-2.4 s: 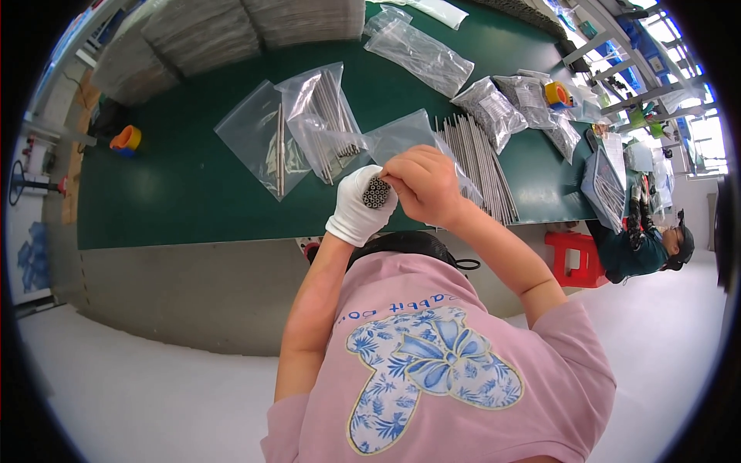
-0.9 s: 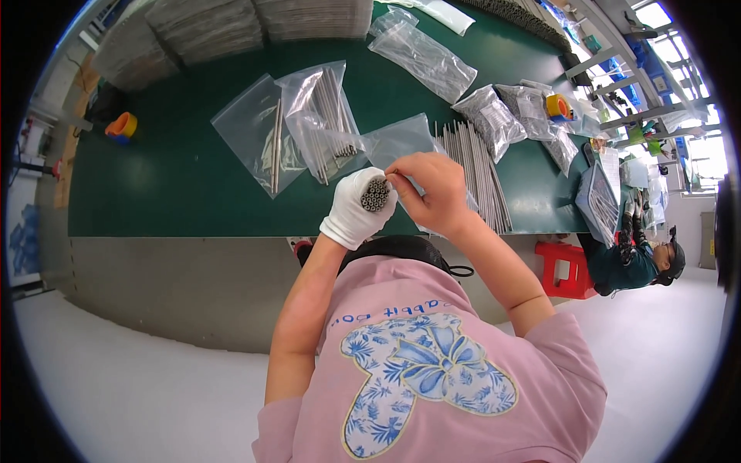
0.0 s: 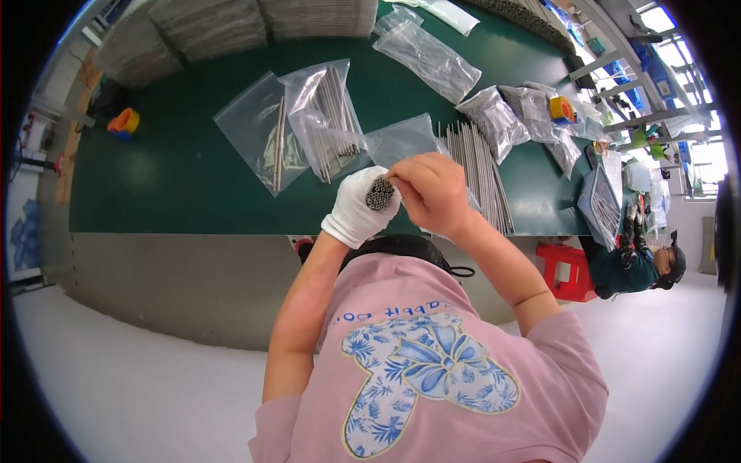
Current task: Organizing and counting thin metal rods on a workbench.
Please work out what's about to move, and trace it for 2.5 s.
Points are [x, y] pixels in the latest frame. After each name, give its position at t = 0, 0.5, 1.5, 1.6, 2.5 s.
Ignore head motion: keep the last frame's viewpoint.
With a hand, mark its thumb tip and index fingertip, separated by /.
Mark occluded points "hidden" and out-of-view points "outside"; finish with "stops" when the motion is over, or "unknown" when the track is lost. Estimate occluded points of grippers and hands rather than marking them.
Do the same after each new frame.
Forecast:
bundle of thin metal rods: [379, 194] [380, 195] [369, 195] stops
left hand: [396, 192]/[394, 183] [397, 192]/[396, 180] [387, 182]/[383, 174] [386, 183]/[381, 175] [384, 181]/[377, 173]

